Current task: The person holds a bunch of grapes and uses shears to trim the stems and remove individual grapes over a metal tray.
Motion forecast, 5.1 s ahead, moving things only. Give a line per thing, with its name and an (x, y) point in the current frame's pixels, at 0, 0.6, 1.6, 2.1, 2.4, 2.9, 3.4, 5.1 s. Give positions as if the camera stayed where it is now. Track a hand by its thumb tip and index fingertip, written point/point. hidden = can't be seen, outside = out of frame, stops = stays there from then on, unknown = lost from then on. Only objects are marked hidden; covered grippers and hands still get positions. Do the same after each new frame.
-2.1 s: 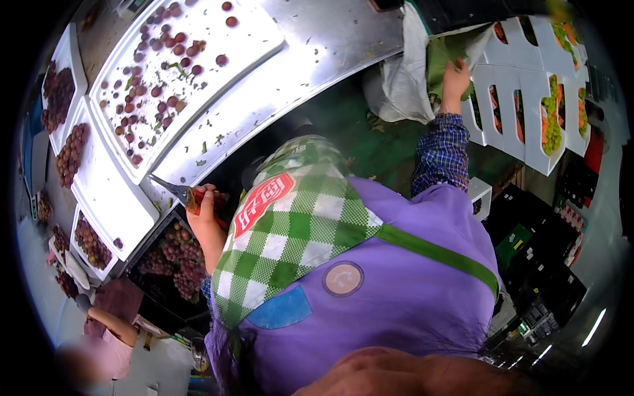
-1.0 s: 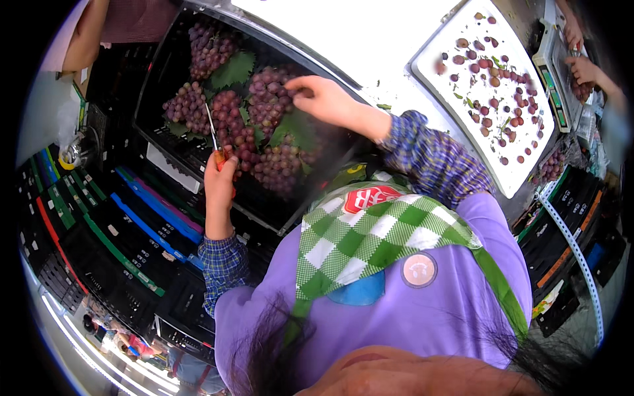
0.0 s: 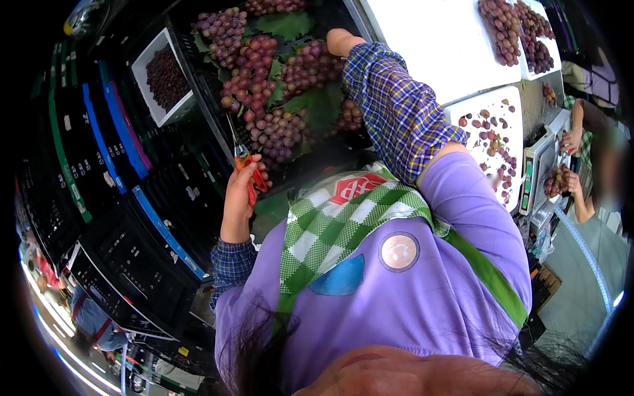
red-handled pruning shears: (243, 158) (259, 140) (257, 138) (252, 132) (237, 133) (226, 106) (248, 120) (490, 242)
large bunch of red grapes: (251, 77) (251, 77) (251, 77) (251, 77) (251, 77) (250, 69) (255, 84) (515, 201)
left hand: (251, 164)/(258, 156) (255, 135)/(265, 132) (249, 133)/(257, 131) (243, 126)/(249, 126) (232, 128)/(254, 125) (220, 102)/(255, 97) (240, 127)/(273, 122) (480, 260)/(476, 244)
right hand: (335, 47)/(336, 48) (296, 29)/(290, 26) (337, 66)/(329, 65) (345, 72)/(336, 69) (317, 74)/(303, 76) (283, 78)/(262, 95) (284, 61)/(252, 72) (524, 233)/(536, 213)

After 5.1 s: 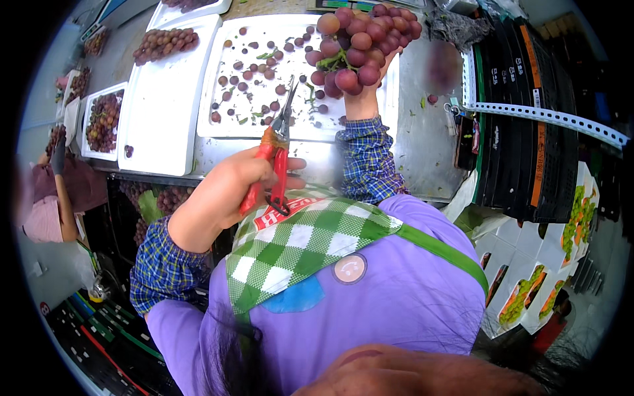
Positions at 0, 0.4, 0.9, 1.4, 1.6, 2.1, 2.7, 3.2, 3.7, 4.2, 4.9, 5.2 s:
red-handled pruning shears: (275, 142) (283, 133) (260, 136) (245, 110) (249, 101) (255, 84) (234, 73) (252, 79) (257, 77) (258, 82) (265, 96) (268, 107)
large bunch of red grapes: (359, 48) (362, 59) (339, 66) (323, 55) (327, 49) (328, 43) (325, 29) (332, 36) (343, 42) (344, 44) (348, 50) (352, 51)
left hand: (274, 173)/(294, 157) (288, 156)/(290, 146) (262, 153)/(266, 152) (238, 122)/(250, 126) (242, 113)/(253, 117) (248, 93)/(254, 107) (235, 87)/(242, 89) (251, 96)/(254, 91) (256, 93)/(251, 72) (256, 100)/(251, 75) (262, 109)/(269, 108) (250, 109)/(277, 122)
right hand: (407, 38)/(368, 14) (413, 54)/(381, 28) (371, 52)/(328, 50) (363, 32)/(324, 23) (365, 27)/(325, 20) (365, 19)/(332, 11) (387, 5)/outside (391, 18)/outside (404, 29)/(359, 0) (407, 35)/(356, 3) (414, 43)/(359, 7) (418, 45)/(358, 8)

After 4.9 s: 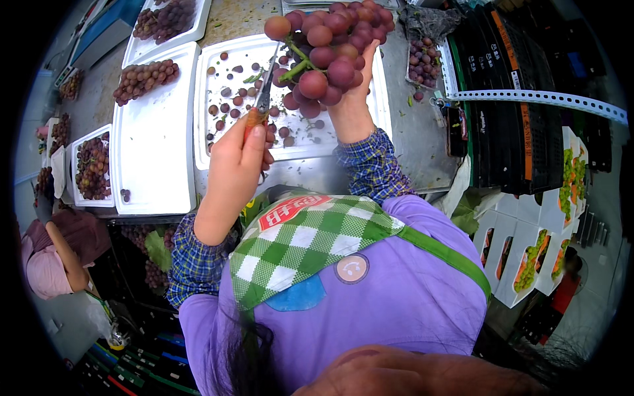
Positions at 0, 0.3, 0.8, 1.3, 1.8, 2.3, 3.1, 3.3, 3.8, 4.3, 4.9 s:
red-handled pruning shears: (258, 115) (263, 128) (253, 129) (262, 131) (263, 135) (261, 134) (261, 144) (259, 146) (262, 170) (266, 191) (259, 182)
large bunch of red grapes: (328, 54) (331, 55) (328, 59) (335, 61) (335, 65) (336, 70) (333, 77) (327, 78) (326, 83) (293, 96) (265, 103)
left hand: (258, 129)/(263, 125) (248, 134)/(274, 138) (232, 133)/(267, 142) (239, 133)/(277, 143) (239, 136)/(275, 147) (240, 137)/(273, 148) (241, 148)/(276, 159) (239, 150)/(275, 162) (239, 173)/(279, 188) (243, 199)/(284, 207) (247, 198)/(278, 204)
right hand: (391, 39)/(332, 12) (395, 42)/(332, 14) (396, 46)/(327, 18) (397, 53)/(340, 24) (397, 58)/(345, 24) (384, 52)/(336, 33) (394, 81)/(345, 36) (393, 90)/(344, 40) (388, 92)/(342, 34) (358, 135)/(303, 65) (324, 144)/(263, 92)

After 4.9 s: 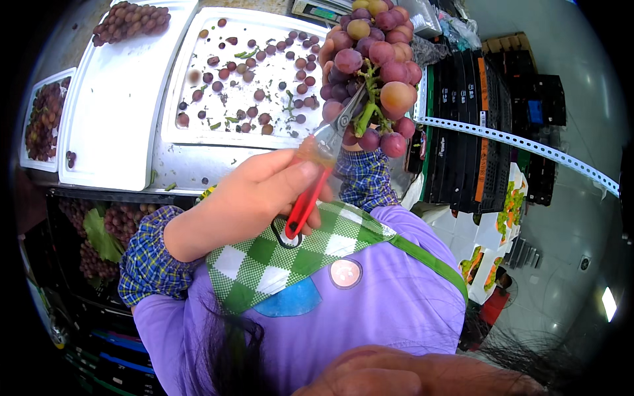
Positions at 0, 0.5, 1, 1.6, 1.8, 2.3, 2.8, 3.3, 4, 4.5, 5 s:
red-handled pruning shears: (318, 151) (299, 135) (283, 127) (283, 119) (280, 117) (275, 121) (271, 126) (262, 103) (267, 120) (258, 114) (272, 113)
large bunch of red grapes: (371, 75) (363, 63) (340, 49) (328, 47) (326, 47) (331, 52) (341, 57) (338, 47) (348, 54) (342, 61) (344, 60)
left hand: (309, 165)/(325, 180) (288, 146)/(310, 168) (282, 145)/(296, 155) (280, 147)/(273, 110) (278, 142)/(273, 111) (272, 144)/(271, 113) (264, 152)/(266, 116) (260, 123)/(266, 129) (250, 155)/(251, 106) (222, 151)/(235, 89) (235, 151)/(249, 92)
right hand: (404, 131)/(389, 67) (419, 94)/(377, 38) (375, 125)/(359, 55) (348, 122)/(334, 48) (344, 95)/(345, 20) (365, 41)/(348, 1) (388, 94)/(373, 30) (400, 46)/outside (384, 68)/(358, 29) (374, 88)/(376, 30) (345, 107)/(390, 56)

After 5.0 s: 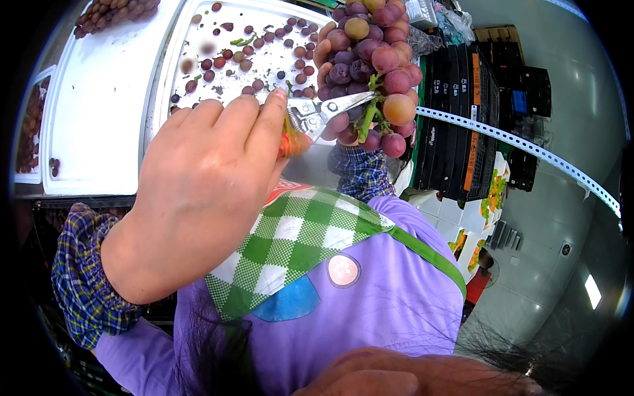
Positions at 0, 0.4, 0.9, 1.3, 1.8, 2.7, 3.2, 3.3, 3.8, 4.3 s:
red-handled pruning shears: (299, 127) (283, 121) (260, 159) (283, 185) (299, 178) (305, 153) (298, 128) (290, 118) (274, 90) (265, 89)
large bunch of red grapes: (371, 72) (367, 72) (395, 81) (407, 98) (408, 104) (389, 69) (383, 53) (379, 47) (357, 24) (355, 23)
left hand: (256, 166)/(275, 103) (256, 156)/(265, 104) (262, 185)/(262, 155) (284, 203)/(289, 198) (303, 201)/(299, 185) (302, 178)/(291, 143) (298, 150)/(288, 131) (291, 139)/(281, 127) (266, 111)/(256, 84) (255, 110)/(247, 91)
right hand: (367, 120)/(419, 76) (384, 112)/(410, 62) (437, 112)/(428, 28) (446, 134)/(438, 29) (437, 125)/(459, 73) (411, 77)/(414, 31) (406, 56)/(407, 16) (402, 49)/(402, 10) (372, 29)/outside (376, 27)/outside

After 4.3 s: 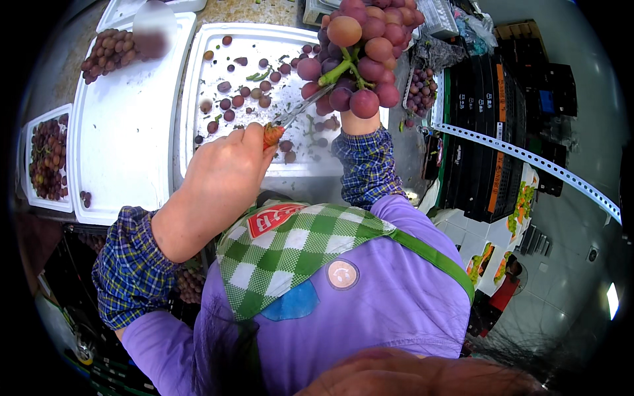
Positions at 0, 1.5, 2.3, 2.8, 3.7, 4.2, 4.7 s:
red-handled pruning shears: (274, 132) (282, 164) (264, 212) (253, 203) (256, 200) (264, 198) (257, 176)
large bunch of red grapes: (359, 55) (402, 73) (384, 90) (342, 124) (342, 140) (341, 138) (345, 114)
left hand: (266, 153)/(257, 135) (278, 194)/(271, 164) (258, 239)/(262, 193) (240, 228)/(253, 191) (249, 225)/(263, 194) (265, 224)/(269, 205) (262, 190)/(253, 182)
right hand: (381, 59)/(370, 26) (432, 103)/(442, 60) (405, 98)/(372, 59) (332, 144)/(312, 109) (377, 150)/(349, 124) (389, 144)/(359, 117) (392, 108)/(359, 85)

